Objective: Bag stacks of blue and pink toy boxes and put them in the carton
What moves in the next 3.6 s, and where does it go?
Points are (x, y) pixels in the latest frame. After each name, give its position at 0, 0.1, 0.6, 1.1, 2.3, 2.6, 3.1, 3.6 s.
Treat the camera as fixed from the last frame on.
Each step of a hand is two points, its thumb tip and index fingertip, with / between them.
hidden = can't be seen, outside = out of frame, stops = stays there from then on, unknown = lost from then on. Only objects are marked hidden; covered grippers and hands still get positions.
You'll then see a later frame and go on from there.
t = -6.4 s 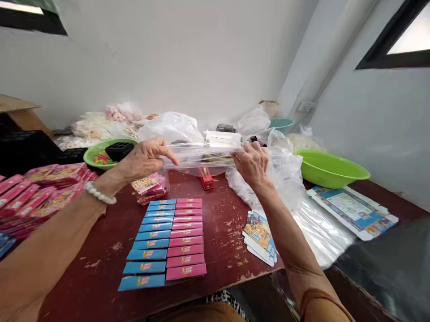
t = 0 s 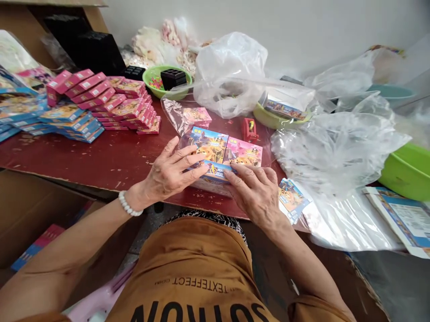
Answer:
clear plastic bag: (225, 143) (225, 143) (223, 142) (223, 143) (213, 137) (214, 144) (201, 141) (205, 142)
pack of blue and pink toy boxes: (223, 161) (224, 162) (224, 161) (223, 160) (222, 159) (217, 161) (209, 163) (213, 163)
left hand: (197, 173)/(205, 171) (198, 171)/(203, 174) (201, 171)/(207, 166) (207, 168)/(203, 172) (226, 168)/(231, 151) (173, 117)/(172, 124) (175, 62)/(186, 76) (171, 58)/(187, 79)
right hand: (228, 183)/(221, 175) (229, 182)/(225, 181) (227, 179)/(225, 182) (221, 174)/(227, 178) (210, 92)/(218, 97) (210, 86)/(214, 92) (188, 163)/(182, 124) (191, 180)/(189, 142)

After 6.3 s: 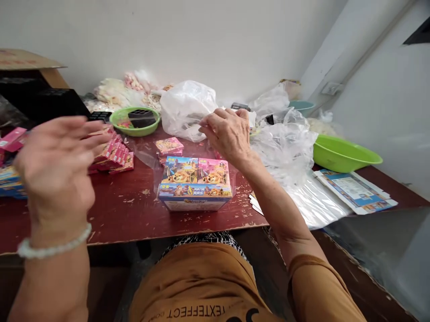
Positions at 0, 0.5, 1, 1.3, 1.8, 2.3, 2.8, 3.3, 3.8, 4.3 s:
pack of blue and pink toy boxes: (196, 182) (194, 180) (197, 176) (201, 177) (197, 176) (197, 175) (199, 176) (197, 174) stops
left hand: (114, 164)/(110, 137) (190, 188)/(201, 182) (194, 180)/(194, 180) (184, 178)/(180, 168) (149, 181)/(152, 181) (151, 184)/(163, 173) (211, 182)/(206, 165) stops
right hand: (206, 125)/(202, 123) (197, 145)/(202, 149) (204, 189)/(203, 197) (202, 192)/(198, 194) (203, 193)/(195, 194) (201, 193)/(195, 193) (206, 215)/(203, 207) (226, 189)/(233, 194) (247, 187)/(250, 192) (229, 198)/(238, 205)

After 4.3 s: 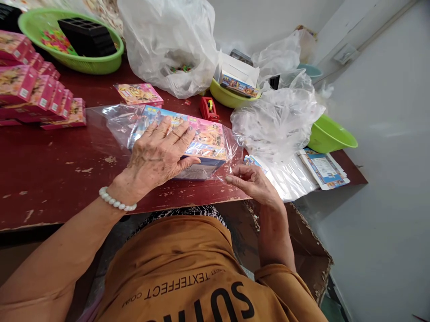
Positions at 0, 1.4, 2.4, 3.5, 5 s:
clear plastic bag: (178, 140) (179, 142) (166, 145) (168, 148) outside
pack of blue and pink toy boxes: (183, 141) (184, 140) (175, 146) (173, 149) outside
left hand: (200, 159)/(193, 129) (181, 162)/(197, 137) (121, 153)/(122, 154) (68, 99)/(86, 95) unknown
right hand: (222, 178)/(230, 185) (225, 136)/(229, 142) (199, 175)/(186, 124) (192, 173)/(181, 131) outside

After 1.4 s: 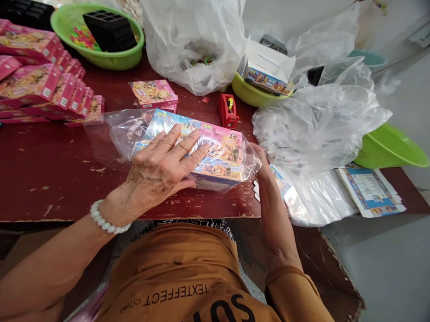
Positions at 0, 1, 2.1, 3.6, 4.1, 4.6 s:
clear plastic bag: (188, 148) (171, 156) (174, 158) outside outside outside
pack of blue and pink toy boxes: (193, 149) (181, 158) (180, 160) outside outside outside
left hand: (188, 173)/(208, 148) (124, 161)/(127, 160) (68, 102)/(90, 96) outside unknown
right hand: (243, 144)/(246, 149) (206, 194)/(195, 133) (199, 188)/(189, 139) outside (28, 236)/(12, 213) (33, 232)/outside

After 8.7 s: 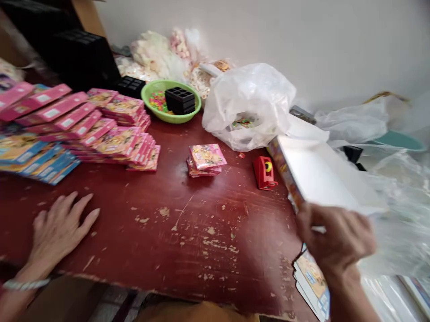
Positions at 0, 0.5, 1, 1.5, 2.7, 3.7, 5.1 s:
empty white cardboard display tray: (322, 177) (219, 224) (218, 215) stops
bunch of pink toy boxes: (50, 109) (50, 109) (50, 109) (50, 109) hidden (62, 112) (75, 118)
right hand: (304, 195)/(307, 212) (203, 261)/(205, 272) (196, 266)/(192, 252) (103, 222)/(102, 206) (90, 216)/(89, 201) (89, 107)/(98, 106) unknown

